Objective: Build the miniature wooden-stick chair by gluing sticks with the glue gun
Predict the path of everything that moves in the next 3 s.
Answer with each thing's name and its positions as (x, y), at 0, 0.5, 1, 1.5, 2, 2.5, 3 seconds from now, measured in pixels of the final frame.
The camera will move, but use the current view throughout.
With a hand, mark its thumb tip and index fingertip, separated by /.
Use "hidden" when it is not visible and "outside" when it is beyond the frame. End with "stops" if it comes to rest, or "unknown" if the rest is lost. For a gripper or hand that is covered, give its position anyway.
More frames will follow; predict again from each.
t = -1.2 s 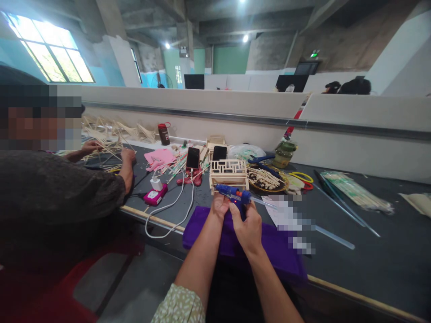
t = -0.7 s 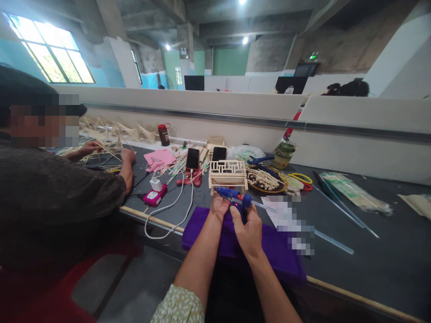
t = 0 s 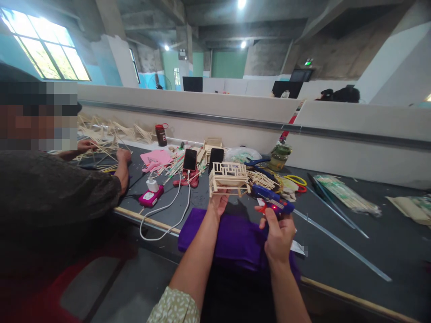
blue hot glue gun: (275, 202) (282, 204) (279, 205) (275, 204) (271, 195) (251, 196) (249, 196)
right hand: (268, 208)/(270, 205) (275, 206)/(275, 207) (273, 207)/(272, 209) (270, 206)/(269, 209) (263, 201)/(265, 201) (250, 202)/(251, 196) (248, 202)/(249, 196)

